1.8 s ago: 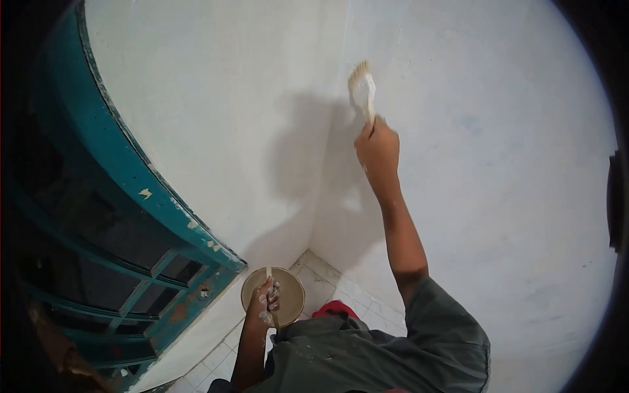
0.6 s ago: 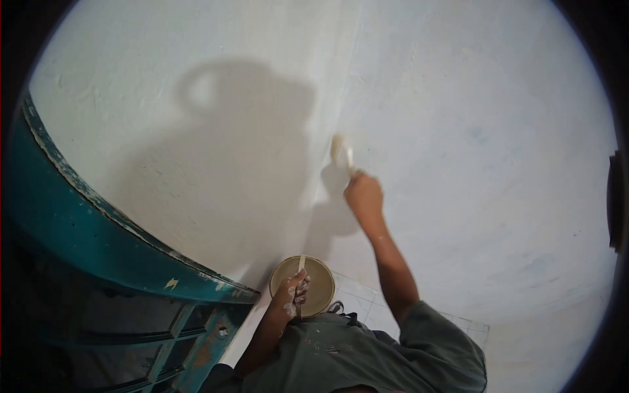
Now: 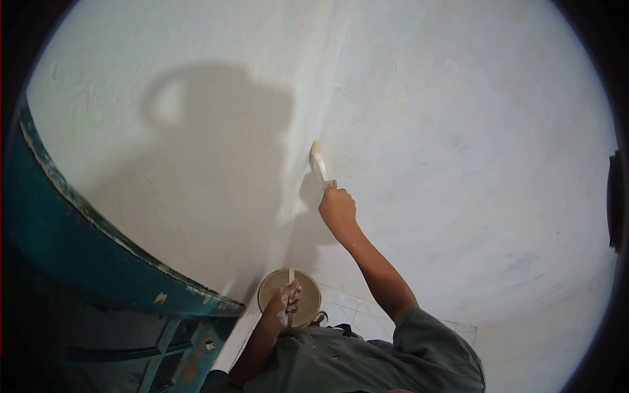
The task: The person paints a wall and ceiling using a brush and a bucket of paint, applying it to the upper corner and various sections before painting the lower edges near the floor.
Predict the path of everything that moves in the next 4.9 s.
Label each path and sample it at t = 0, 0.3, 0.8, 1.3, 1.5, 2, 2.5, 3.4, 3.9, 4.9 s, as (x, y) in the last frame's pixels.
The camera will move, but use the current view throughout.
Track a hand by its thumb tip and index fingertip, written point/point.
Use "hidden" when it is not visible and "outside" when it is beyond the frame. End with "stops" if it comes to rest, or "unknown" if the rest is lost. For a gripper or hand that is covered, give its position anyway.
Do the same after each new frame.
wide paint brush with wooden handle: (320, 167) (357, 85) (369, 105) (364, 103) (377, 103) (336, 105) (362, 132) (362, 135) (359, 104) (350, 134)
right hand: (331, 190)/(334, 185) (378, 114)/(381, 116) (391, 133)/(393, 136) (387, 137)/(387, 136) (392, 131)/(393, 131) (359, 140)/(362, 126) (377, 154)/(382, 148) (379, 148)/(371, 159) (374, 126)/(367, 134) (368, 162)/(360, 146)

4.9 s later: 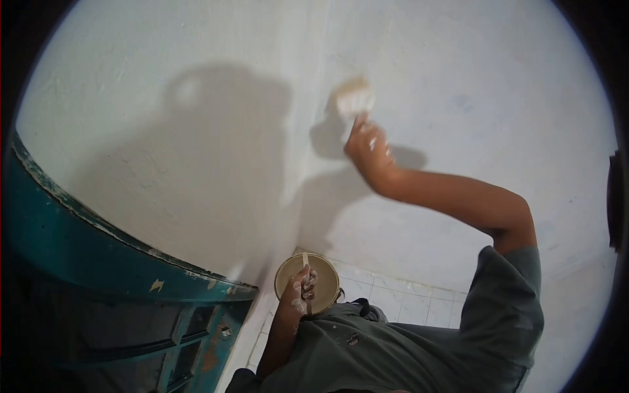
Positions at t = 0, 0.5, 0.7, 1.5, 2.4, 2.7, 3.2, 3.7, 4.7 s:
wide paint brush with wooden handle: (357, 103) (395, 73) (395, 133) (572, 115) (379, 296) (378, 292) (320, 282) (331, 289) (355, 304)
small paint bucket with handle: (307, 284) (305, 282) (310, 280) (315, 285) (325, 283) (351, 292) (323, 279) (317, 279) (316, 280)
left hand: (305, 264)/(314, 275) (305, 262)/(312, 274) (307, 260)/(314, 272) (310, 267)/(314, 276) (323, 263)/(324, 275) (355, 269)/(354, 281) (324, 258)/(324, 268) (331, 269)/(325, 277) (326, 261)/(323, 273)
right hand: (379, 132)/(368, 115) (415, 106)/(413, 88) (415, 146)/(411, 142) (562, 161)/(564, 147) (408, 317)/(409, 307) (401, 303)/(398, 297) (330, 285)/(329, 284) (325, 283)/(325, 283) (334, 329)/(338, 319)

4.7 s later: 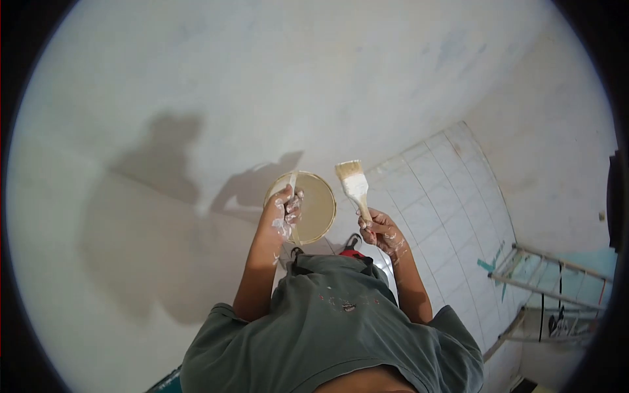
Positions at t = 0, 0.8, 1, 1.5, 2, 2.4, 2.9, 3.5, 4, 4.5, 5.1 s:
wide paint brush with wooden handle: (356, 188) (345, 93) (342, 66) (331, 114) (330, 112) (328, 91) (329, 129) (329, 87) (337, 49) (331, 131) (340, 50)
small paint bucket with handle: (302, 207) (285, 217) (290, 214) (292, 209) (288, 209) (289, 209) (288, 211) (289, 211) (289, 211) (295, 213) (293, 207)
left hand: (290, 183)/(300, 195) (260, 204)/(268, 207) (260, 207)/(268, 208) (261, 203)/(270, 207) (260, 203)/(270, 207) (262, 200)/(273, 205) (263, 200)/(273, 205) stops
right hand: (368, 226)/(360, 215) (356, 113)/(355, 121) (356, 91)/(349, 99) (341, 126)/(340, 135) (340, 128)/(339, 138) (341, 111)/(342, 124) (337, 144)/(338, 155) (339, 108)/(339, 123) (352, 74)/(353, 95) (336, 144)/(338, 159) (348, 75)/(349, 94)

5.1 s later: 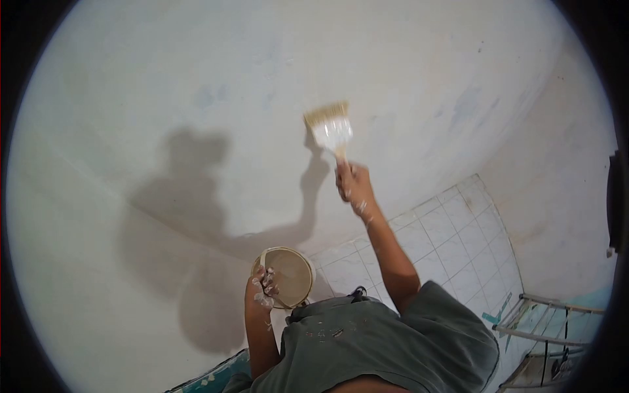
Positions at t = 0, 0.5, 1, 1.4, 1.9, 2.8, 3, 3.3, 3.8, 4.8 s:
wide paint brush with wooden handle: (333, 133) (328, 168) (344, 131) (346, 159) (316, 175) (333, 154) (336, 195) (341, 123) (332, 169) (363, 157)
small paint bucket with handle: (284, 277) (279, 281) (283, 279) (269, 288) (278, 277) (281, 275) (282, 273) (279, 276) (286, 274) (271, 281)
left hand: (260, 265)/(268, 272) (261, 264)/(270, 271) (263, 266)/(269, 271) (267, 264)/(270, 271) (273, 266)/(270, 270) (268, 261)/(268, 270) (263, 260)/(266, 269) (264, 261)/(268, 269) (266, 262)/(268, 270) (272, 264)/(272, 271)
right hand: (340, 160)/(341, 179) (340, 184)/(342, 204) (352, 156)/(351, 176) (361, 180)/(363, 203) (325, 191)/(327, 214) (340, 169)/(344, 187) (339, 201)/(343, 214) (351, 149)/(356, 173) (338, 185)/(343, 202) (369, 174)/(371, 196)

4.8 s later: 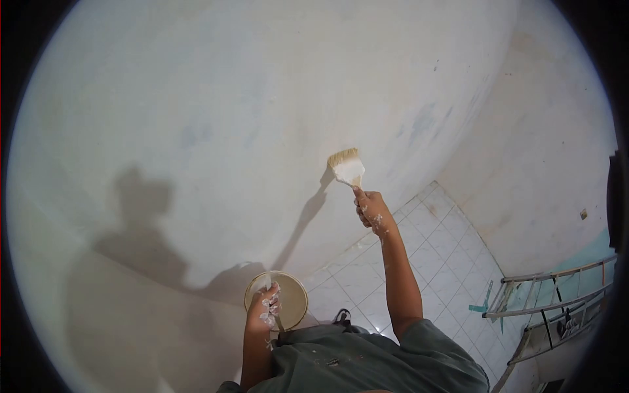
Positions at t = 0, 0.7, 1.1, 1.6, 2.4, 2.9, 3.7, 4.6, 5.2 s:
wide paint brush with wooden handle: (350, 172) (348, 173) (316, 186) (341, 153) (348, 142) (377, 170) (380, 161) (368, 156) (385, 152)
small paint bucket with handle: (276, 301) (276, 295) (275, 290) (272, 300) (281, 295) (278, 302) (295, 302) (288, 299) (289, 297)
left hand: (275, 284)/(276, 291) (283, 284)/(280, 292) (288, 284)/(286, 293) (286, 287)/(282, 296) (283, 282)/(279, 291) (281, 282)/(279, 292) (271, 286)/(274, 295) (260, 295)/(265, 300) (264, 290)/(269, 296)
right hand: (356, 186)/(361, 205) (368, 190)/(380, 207) (336, 213)/(356, 220) (370, 148)/(385, 145) (380, 135)/(382, 138) (390, 191)/(398, 200) (397, 181)/(403, 185) (385, 174)/(390, 173) (402, 169)/(413, 175)

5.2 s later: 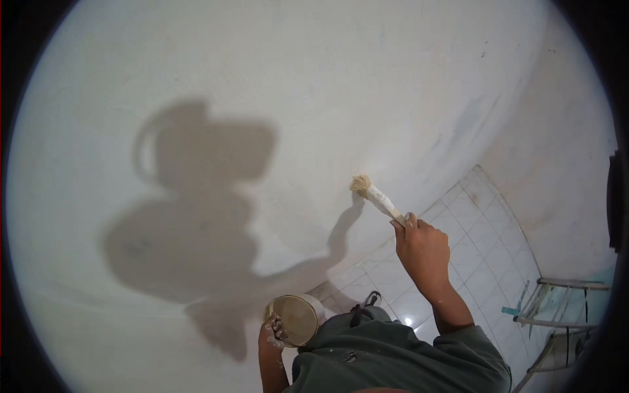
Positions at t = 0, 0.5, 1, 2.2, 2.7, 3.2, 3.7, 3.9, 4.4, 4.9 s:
wide paint brush with wooden handle: (379, 200) (380, 198) (321, 168) (279, 171) (323, 244) (328, 220) (332, 233) (321, 213) (336, 240) (314, 238)
small paint bucket with handle: (294, 320) (286, 324) (281, 322) (286, 321) (273, 317) (278, 317) (292, 313) (292, 307) (292, 313) (300, 312)
right hand: (397, 224)/(412, 230) (393, 220)/(413, 222) (330, 184)/(334, 204) (294, 195)/(301, 221) (331, 254)/(334, 267) (334, 235)/(338, 251) (341, 241)/(348, 255) (331, 226)/(337, 242) (342, 246)/(349, 257) (323, 250)/(329, 264)

